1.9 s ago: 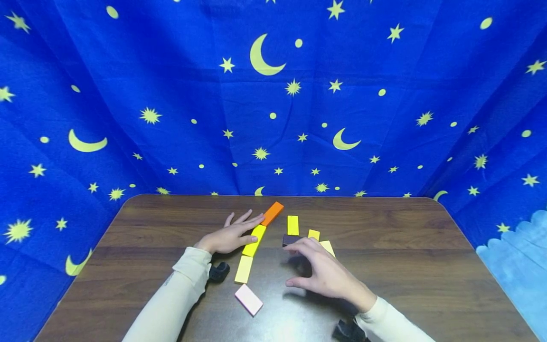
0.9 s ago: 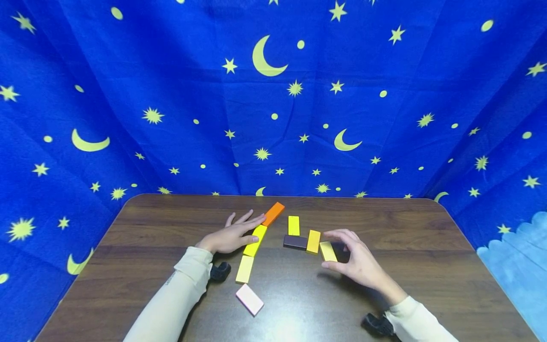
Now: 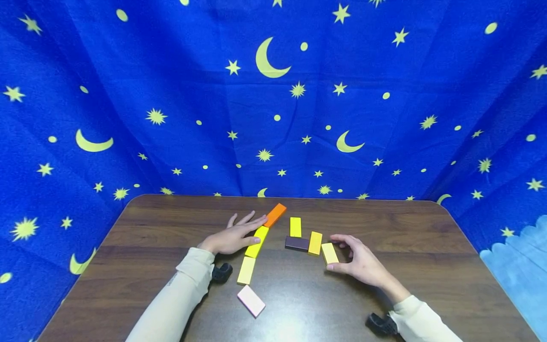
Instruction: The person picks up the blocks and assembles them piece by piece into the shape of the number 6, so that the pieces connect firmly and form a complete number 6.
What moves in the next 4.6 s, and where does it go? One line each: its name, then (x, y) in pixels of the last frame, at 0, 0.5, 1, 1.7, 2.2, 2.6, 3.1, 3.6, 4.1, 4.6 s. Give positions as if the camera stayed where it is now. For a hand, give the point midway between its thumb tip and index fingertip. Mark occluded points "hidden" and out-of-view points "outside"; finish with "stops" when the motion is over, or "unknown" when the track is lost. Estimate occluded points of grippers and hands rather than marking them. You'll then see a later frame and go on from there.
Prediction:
cream block: (330, 254) (330, 255) (330, 255) (330, 254) (324, 261) (315, 272) (301, 289) (292, 301) (286, 311) (283, 315)
right hand: (326, 253) (325, 256) (325, 256) (325, 256) (318, 263) (309, 274) (295, 292) (286, 305) (279, 316) (276, 320)

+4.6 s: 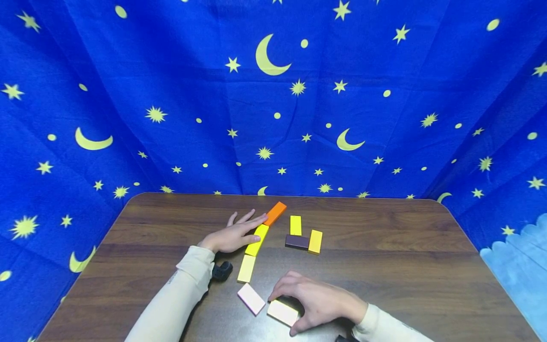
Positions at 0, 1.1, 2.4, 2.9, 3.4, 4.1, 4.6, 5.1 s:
right hand: (276, 319) (276, 318) (275, 313) (275, 312) (281, 296) (304, 261) (318, 245) (326, 235)

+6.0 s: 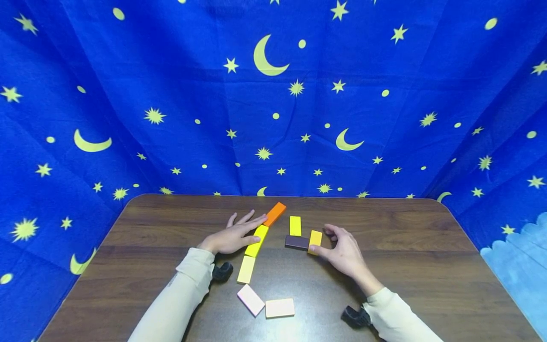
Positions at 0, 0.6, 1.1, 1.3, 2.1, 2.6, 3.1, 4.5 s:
golden yellow block: (315, 241) (315, 241) (316, 241) (316, 241) (319, 245) (314, 257) (308, 271) (304, 282)
right hand: (316, 237) (311, 240) (312, 241) (312, 240) (315, 246) (309, 260) (302, 274) (299, 285)

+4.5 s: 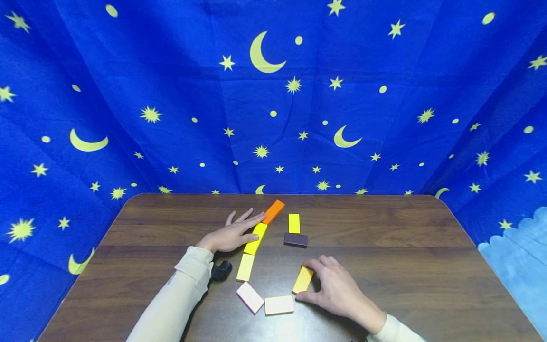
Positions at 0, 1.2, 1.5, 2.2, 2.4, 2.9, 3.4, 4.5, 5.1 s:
right hand: (298, 282) (296, 286) (297, 288) (300, 289) (300, 286) (307, 266) (310, 242) (297, 212) (290, 219)

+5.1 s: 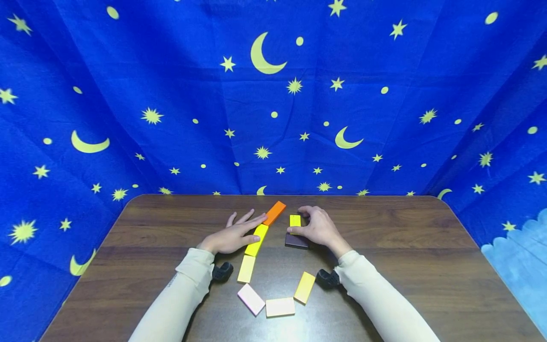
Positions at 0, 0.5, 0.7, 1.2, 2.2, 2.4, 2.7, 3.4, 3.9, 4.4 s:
bright yellow block: (295, 222) (297, 221) (297, 222) (298, 219) (300, 217) (303, 217) (307, 219) (308, 230) (307, 241) (304, 250)
right hand: (291, 220) (292, 220) (292, 221) (294, 219) (297, 218) (300, 218) (303, 220) (304, 231) (303, 243) (300, 250)

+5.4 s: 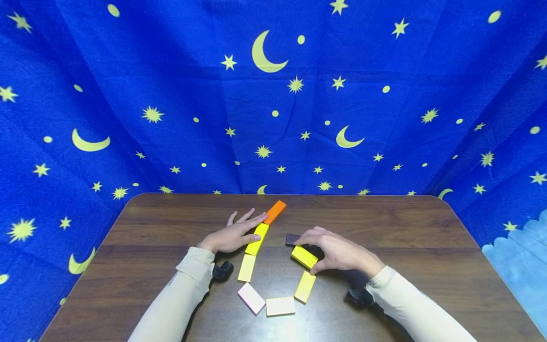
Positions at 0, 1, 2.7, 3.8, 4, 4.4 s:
right hand: (300, 259) (299, 261) (297, 262) (298, 235) (295, 236) (294, 233)

